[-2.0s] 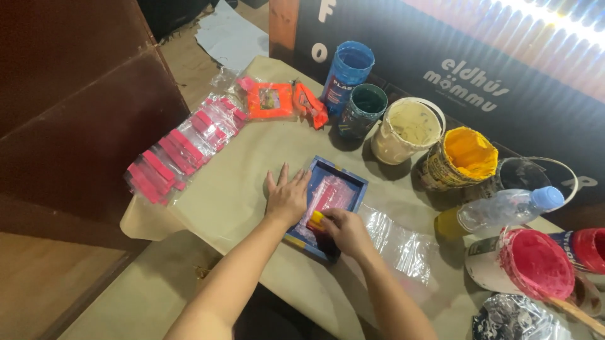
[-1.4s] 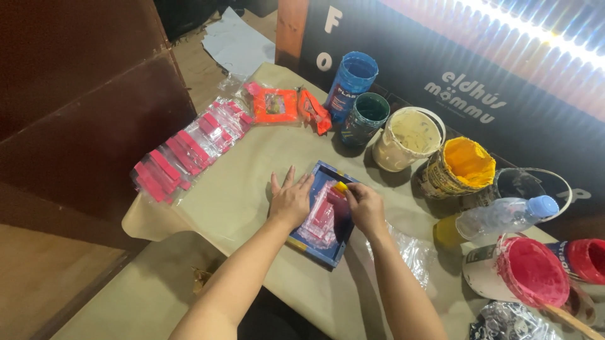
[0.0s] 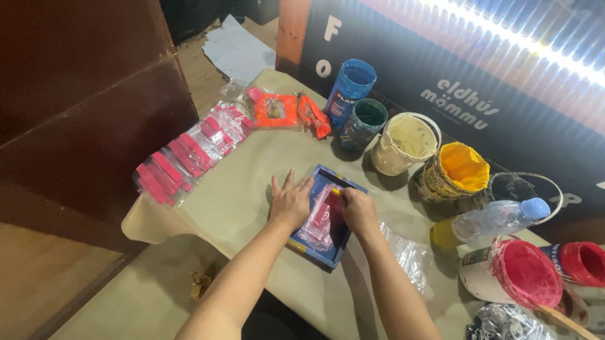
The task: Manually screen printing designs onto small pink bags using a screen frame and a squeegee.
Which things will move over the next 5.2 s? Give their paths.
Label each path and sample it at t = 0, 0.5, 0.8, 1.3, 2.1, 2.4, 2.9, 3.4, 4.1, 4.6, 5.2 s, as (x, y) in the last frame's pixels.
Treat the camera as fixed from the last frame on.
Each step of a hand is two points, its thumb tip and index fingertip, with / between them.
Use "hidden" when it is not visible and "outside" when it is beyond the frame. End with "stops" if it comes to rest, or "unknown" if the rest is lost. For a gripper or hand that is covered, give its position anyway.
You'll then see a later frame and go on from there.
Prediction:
small yellow squeegee: (337, 192) (325, 204) (312, 226) (330, 194) (340, 189) (326, 202) (344, 194) (326, 210) (330, 202) (314, 232) (321, 234)
right hand: (343, 198)/(340, 195) (333, 213)/(330, 211) (320, 236)/(316, 232) (333, 199)/(331, 199) (344, 196)/(341, 192) (334, 210)/(330, 205) (349, 203)/(347, 200) (331, 223)/(328, 221) (337, 213)/(338, 212) (319, 237)/(319, 241) (325, 238)/(329, 240)

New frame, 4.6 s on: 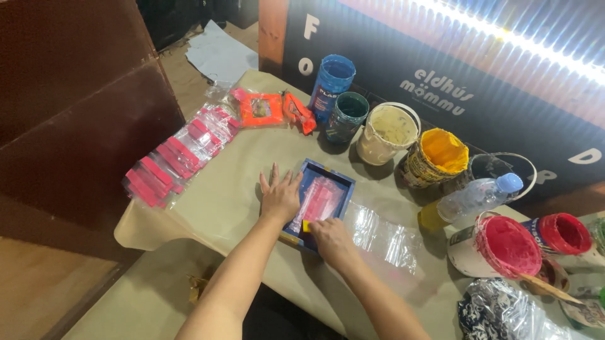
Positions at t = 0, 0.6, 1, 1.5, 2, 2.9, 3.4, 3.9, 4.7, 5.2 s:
small yellow squeegee: (307, 226) (315, 228) (325, 195) (323, 194) (303, 228) (319, 192) (299, 223) (307, 222) stops
right hand: (313, 230)/(313, 235) (319, 231)/(322, 233) (330, 201)/(330, 202) (326, 204)/(326, 203) (312, 238)/(309, 236) (324, 197)/(322, 200) (309, 233)/(303, 228) (312, 229)/(316, 232) (312, 226)/(312, 226) (314, 232)/(313, 232)

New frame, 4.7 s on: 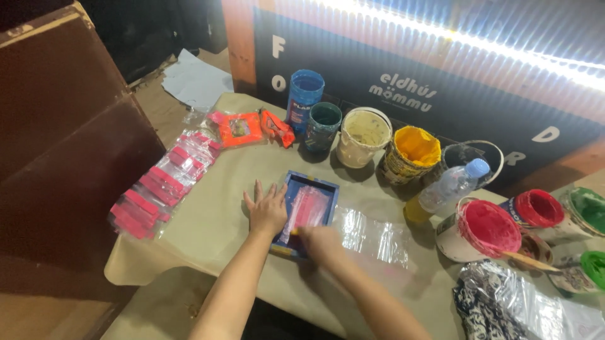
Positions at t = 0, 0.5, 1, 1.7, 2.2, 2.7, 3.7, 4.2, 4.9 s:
small yellow squeegee: (296, 231) (299, 234) (300, 220) (294, 233) (314, 212) (318, 188) (310, 190) (316, 192) (311, 202)
right hand: (304, 235)/(303, 235) (306, 241)/(305, 241) (308, 227)/(305, 227) (302, 240)/(299, 239) (321, 220)/(319, 224) (320, 194)/(319, 192) (317, 195)/(311, 193) (314, 202)/(316, 197) (310, 211)/(312, 207)

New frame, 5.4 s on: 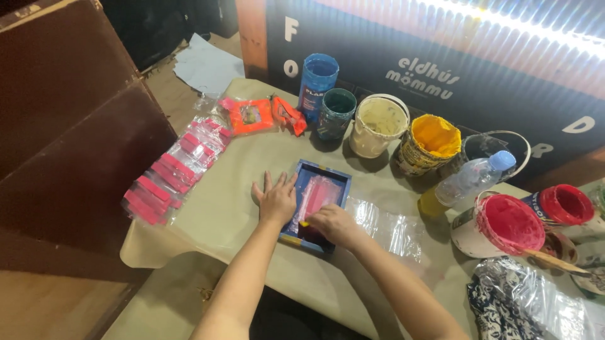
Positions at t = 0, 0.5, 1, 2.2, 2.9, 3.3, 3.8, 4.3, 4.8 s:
small yellow squeegee: (304, 223) (312, 230) (319, 227) (303, 224) (302, 223) (322, 193) (318, 207) (328, 192) (305, 245)
left hand: (292, 190)/(297, 175) (293, 190)/(296, 176) (292, 190)/(296, 175) (292, 189)/(296, 175) (292, 188)/(296, 175) (291, 189)/(296, 175) (291, 189)/(296, 175) (292, 190)/(296, 176) (298, 186)/(285, 171)
right hand: (307, 224)/(306, 224) (312, 229)/(317, 230) (326, 223)/(320, 222) (312, 230)/(309, 230) (310, 229)/(307, 230) (330, 198)/(328, 201) (315, 220)/(318, 214) (329, 195)/(327, 190) (302, 277)/(313, 264)

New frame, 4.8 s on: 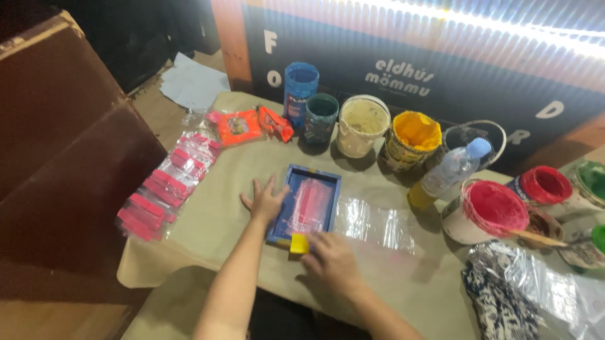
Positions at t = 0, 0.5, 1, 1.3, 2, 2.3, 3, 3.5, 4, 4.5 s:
blue screen printing frame: (304, 208) (307, 207) (307, 205) (307, 205) (308, 204) (308, 204) (308, 204) (308, 204) (307, 203) (295, 196)
small yellow squeegee: (299, 244) (299, 256) stops
left hand: (288, 188)/(275, 175) (281, 197)/(273, 190) (284, 196)/(278, 189) (284, 196)/(280, 191) (282, 196)/(278, 189) (282, 196)/(279, 189) (280, 195)/(277, 188) (281, 196)/(278, 188) (279, 195)/(277, 188) (269, 191)/(266, 186)
right hand: (298, 275)/(308, 261) (331, 242)/(339, 216) stops

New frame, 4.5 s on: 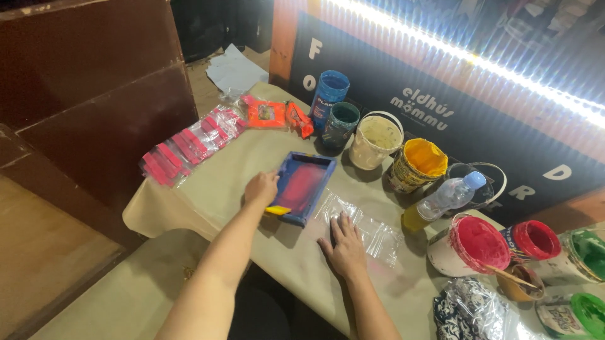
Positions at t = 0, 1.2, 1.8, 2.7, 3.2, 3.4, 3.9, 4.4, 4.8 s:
blue screen printing frame: (299, 188) (346, 218) (343, 220) (338, 214) stops
left hand: (277, 176)/(276, 172) (319, 202)/(318, 188) (310, 247)/(307, 226) (305, 248)/(307, 230) (304, 248)/(306, 233) (302, 246)/(304, 231) (300, 245)/(302, 230) (294, 233)/(296, 220) (290, 190)/(279, 174)
right hand: (319, 238)/(333, 219) (352, 250)/(366, 239) (356, 246)/(366, 236) (355, 242)/(365, 235) (355, 242)/(363, 234) (354, 243)/(363, 236) (352, 243)/(361, 236) (366, 244)/(372, 239) (373, 241)/(377, 228)

